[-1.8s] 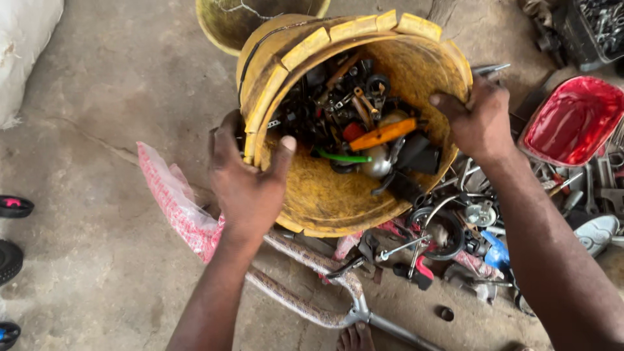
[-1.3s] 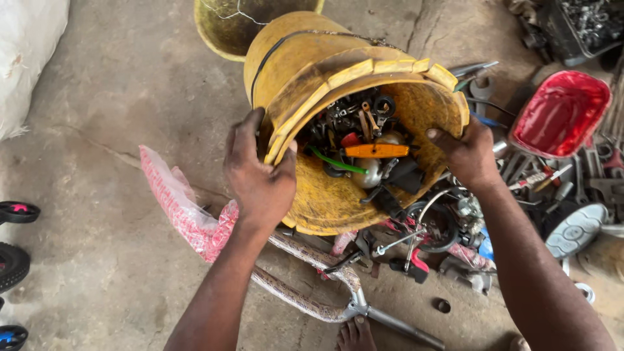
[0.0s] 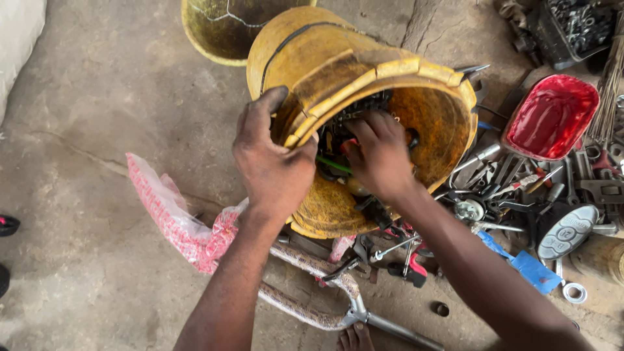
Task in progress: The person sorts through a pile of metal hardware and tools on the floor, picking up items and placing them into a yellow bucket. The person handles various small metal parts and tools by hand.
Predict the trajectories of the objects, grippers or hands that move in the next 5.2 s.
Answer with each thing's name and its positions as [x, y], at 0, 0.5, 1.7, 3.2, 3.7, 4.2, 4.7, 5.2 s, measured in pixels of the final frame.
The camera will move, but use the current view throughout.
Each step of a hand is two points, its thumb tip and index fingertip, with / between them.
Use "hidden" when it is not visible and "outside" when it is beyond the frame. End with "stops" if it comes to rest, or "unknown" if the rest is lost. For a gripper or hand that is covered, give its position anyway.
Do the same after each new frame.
yellow plastic bucket with cracked rim: [361, 125] [367, 119] [365, 104] [361, 129] [360, 114] [356, 124] stops
left hand: [305, 131]/[281, 90] [304, 128]/[278, 88] [310, 119]/[284, 79] [306, 146]/[286, 104] [308, 144]/[290, 101] [306, 141]/[286, 97] [306, 140]/[287, 99] [301, 138]/[278, 98]
right hand: [352, 149]/[355, 127] [303, 143]/[303, 107] [313, 115]/[309, 98] [369, 176]/[368, 165] [359, 92]/[364, 76] [294, 173]/[287, 144] [313, 210]/[308, 189] [328, 218]/[319, 205]

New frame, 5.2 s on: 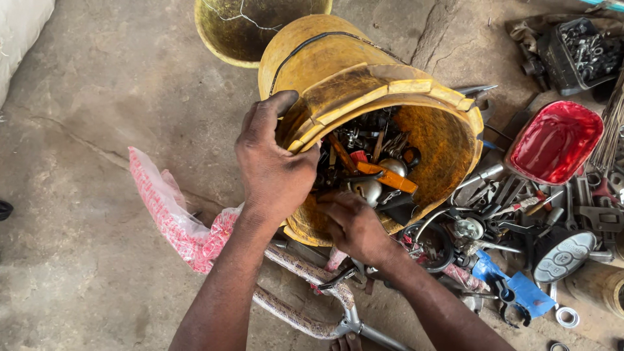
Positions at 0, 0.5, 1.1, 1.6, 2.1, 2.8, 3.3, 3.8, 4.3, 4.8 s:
small metal ring: hidden hidden hidden hidden hidden hidden [405, 161] [411, 204] [404, 221] hidden
left hand: [311, 138]/[292, 95] [316, 145]/[303, 99] [323, 150]/[312, 100] [319, 137]/[307, 92] [321, 141]/[311, 95] [315, 143]/[307, 95] [320, 140]/[309, 92] [325, 145]/[319, 96] [329, 145]/[322, 97] [330, 148]/[325, 98]
right hand: [328, 221]/[319, 207] [326, 227]/[319, 218] [360, 122]/[358, 102] [380, 142]/[383, 114] [356, 120]/[350, 98] [367, 146]/[352, 121] [401, 161]/[403, 155] [414, 201]/[396, 187] [406, 217]/[389, 210] [423, 264]/[386, 259]

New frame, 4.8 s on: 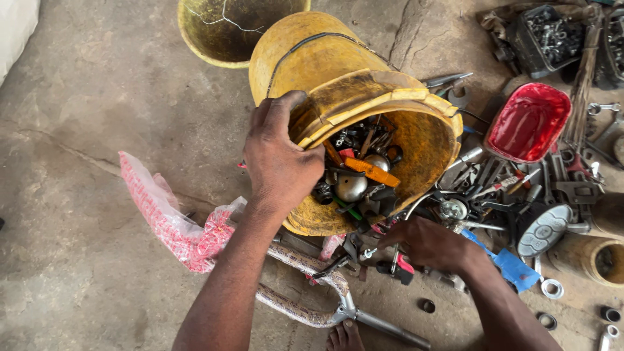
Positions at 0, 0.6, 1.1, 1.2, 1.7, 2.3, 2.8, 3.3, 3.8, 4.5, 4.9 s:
yellow plastic bucket with cracked rim: [354, 122] [358, 108] [358, 95] [360, 103] [351, 107] [353, 106] [357, 108] [360, 114] [360, 108] stops
left hand: [310, 141]/[300, 92] [306, 139]/[295, 101] [308, 137]/[300, 101] [310, 135]/[300, 104] [310, 148]/[301, 109] [312, 145]/[306, 108] [314, 145]/[306, 112] [307, 136]/[301, 109] [314, 138]/[308, 111] [315, 150]/[305, 113] [316, 152]/[307, 114]
right hand: [412, 248]/[377, 245] [351, 104]/[349, 89] [318, 132]/[316, 114] [298, 151]/[294, 132] [339, 149]/[341, 133] [335, 139]/[334, 128] [280, 173]/[277, 163] [289, 184]/[290, 152] [334, 137]/[334, 126] [287, 172]/[288, 166] [318, 140]/[319, 134]

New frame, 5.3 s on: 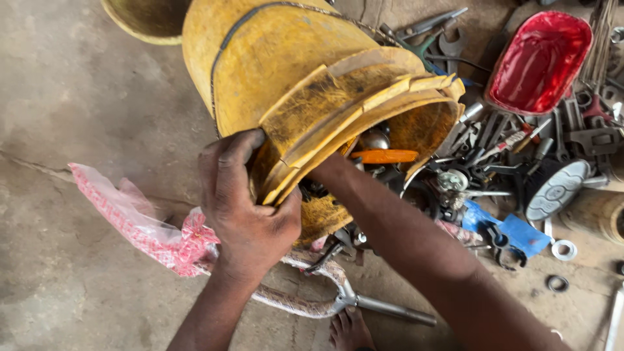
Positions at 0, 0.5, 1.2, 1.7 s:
yellow plastic bucket with cracked rim: [320, 111] [328, 122] [280, 151] [263, 163]
left hand: [282, 172]/[255, 129] [285, 167]/[256, 138] [238, 234]/[226, 224] [204, 198]/[136, 171]
right hand: [279, 141]/[279, 130] [447, 156]/[461, 129] [320, 85]/[314, 77] [324, 64]/[330, 56]

